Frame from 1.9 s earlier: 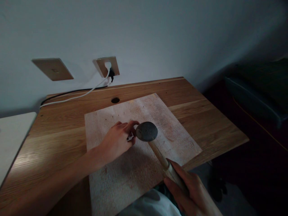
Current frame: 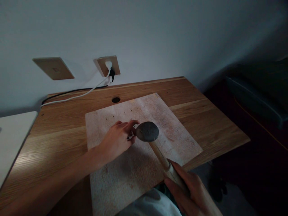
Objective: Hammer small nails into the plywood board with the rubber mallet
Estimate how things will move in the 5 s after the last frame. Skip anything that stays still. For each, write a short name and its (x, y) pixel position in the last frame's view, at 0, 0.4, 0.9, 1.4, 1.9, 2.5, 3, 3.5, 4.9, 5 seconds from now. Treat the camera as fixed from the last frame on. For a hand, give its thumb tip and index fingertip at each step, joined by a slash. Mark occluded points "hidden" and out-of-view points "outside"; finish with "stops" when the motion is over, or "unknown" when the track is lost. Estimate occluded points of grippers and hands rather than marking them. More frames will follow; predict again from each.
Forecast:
rubber mallet with wooden handle: (158, 154) (161, 153) (166, 152) (167, 151) (171, 150) (169, 152) (167, 151) (165, 150) (172, 150) (173, 150)
small steel nail: hidden hidden hidden (133, 125) (138, 129) (139, 134) (138, 134) (139, 134) stops
left hand: (131, 135)/(139, 126) (130, 135)/(140, 126) (133, 132)/(137, 121) (126, 127)/(132, 125) (139, 130)/(143, 132) (138, 133)/(141, 135) (138, 132)/(145, 126) (138, 133)/(146, 125) (131, 127)/(134, 127) (129, 127)/(135, 128)
right hand: (167, 177)/(161, 161) (168, 176)/(162, 161) (172, 174)/(167, 161) (171, 174)/(166, 160) (176, 176)/(172, 160) (174, 172)/(167, 161) (173, 173)/(165, 161) (173, 171)/(166, 158) (178, 178)/(171, 162) (179, 179)/(171, 162)

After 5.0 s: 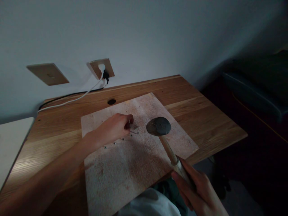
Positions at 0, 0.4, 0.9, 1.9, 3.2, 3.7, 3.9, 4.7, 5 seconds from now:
rubber mallet with wooden handle: (168, 149) (171, 149) (171, 150) (170, 152) (179, 147) (178, 148) (176, 149) (173, 146) (171, 147)
small steel nail: (132, 125) (141, 126) (141, 132) (142, 132) (143, 129) stops
small steel nail: hidden hidden hidden hidden (148, 123) (151, 129) stops
left hand: (125, 129)/(130, 129) (139, 127)/(144, 128) (140, 131)/(144, 131) (141, 130)/(147, 120) (146, 122)/(151, 123) (148, 128)/(150, 129) (148, 129)/(150, 127) (147, 129)/(152, 119) (146, 128)/(152, 119)
right hand: (173, 178)/(167, 162) (176, 173)/(171, 159) (176, 175)/(171, 160) (174, 172)/(167, 157) (181, 167)/(174, 159) (180, 171)/(175, 160) (179, 170)/(172, 161) (177, 167)/(169, 159) (177, 166)/(169, 159)

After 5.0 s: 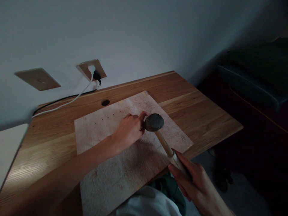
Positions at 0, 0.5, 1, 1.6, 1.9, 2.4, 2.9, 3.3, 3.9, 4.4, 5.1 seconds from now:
rubber mallet with wooden handle: (165, 145) (170, 146) (172, 145) (171, 144) (176, 142) (176, 142) (172, 143) (170, 141) (170, 142) (174, 142) (177, 140)
small steel nail: hidden hidden hidden hidden (141, 117) (149, 122) stops
left hand: (140, 127)/(146, 117) (142, 127)/(146, 117) (142, 127)/(145, 113) (124, 118)/(131, 116) (137, 118)/(145, 119) (146, 125)/(151, 122) (146, 124)/(151, 117) (146, 123)/(150, 117) (146, 124)/(151, 116) stops
right hand: (169, 163)/(164, 156) (171, 170)/(166, 155) (173, 164)/(168, 156) (173, 164)/(168, 154) (176, 161)/(173, 152) (176, 162)/(171, 153) (174, 162)/(170, 152) (173, 160)/(169, 150) (173, 162)/(168, 150) (176, 162)/(171, 151) (177, 159)/(174, 148)

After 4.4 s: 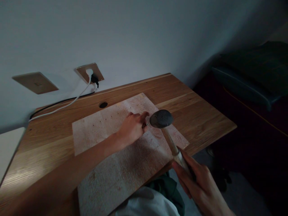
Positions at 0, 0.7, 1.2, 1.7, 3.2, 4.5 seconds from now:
rubber mallet with wooden handle: (171, 142) (173, 141) (177, 144) (166, 120) (157, 122) (157, 122)
left hand: (143, 125)/(149, 119) (143, 126)/(149, 117) (136, 116)/(136, 106) (96, 121)/(98, 119) (84, 183)/(84, 168) (99, 187)/(96, 169)
right hand: (172, 162)/(168, 151) (173, 159)/(170, 149) (176, 159)/(176, 168) (163, 127)/(165, 120) (166, 122)/(163, 119) (171, 126)/(166, 124)

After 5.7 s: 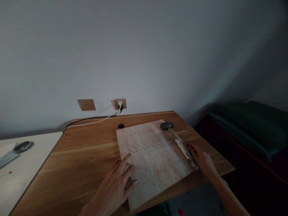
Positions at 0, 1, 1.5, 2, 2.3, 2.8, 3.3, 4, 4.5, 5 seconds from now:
rubber mallet with wooden handle: (177, 141) (194, 133) (179, 143) (159, 152) (157, 146) stops
plywood board: (151, 155) (170, 143) (152, 152) (125, 164) stops
small steel nail: (109, 160) (109, 160) (109, 160) (109, 160) (108, 160) (107, 159) (106, 159) (106, 159) (107, 151) (109, 153)
left hand: (133, 180)/(134, 170) (154, 161)/(156, 154) (129, 159)/(131, 151) unknown
right hand: (191, 148)/(186, 145) (207, 146)/(204, 146) (193, 155)/(190, 152) (174, 166)/(172, 159) (159, 153)/(157, 148) (146, 154)/(145, 150) (145, 152)/(145, 153) (145, 151)/(145, 155) (145, 150)/(144, 155) (147, 150)/(144, 154)

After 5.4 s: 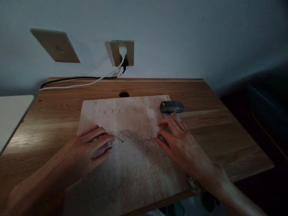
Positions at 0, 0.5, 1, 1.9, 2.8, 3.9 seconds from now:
small steel nail: (156, 137) (157, 136) (157, 132) (157, 131) hidden hidden
left hand: (108, 144)/(114, 142) (110, 143)/(112, 146) (113, 142)/(115, 140) (124, 140)/(123, 142) (130, 141)/(135, 142) (101, 146)/(106, 140)
right hand: (157, 136)/(158, 139) (159, 135)/(158, 139) (161, 133)/(161, 132) (160, 135)/(158, 136) (153, 135)/(148, 138) (144, 137)/(143, 141)

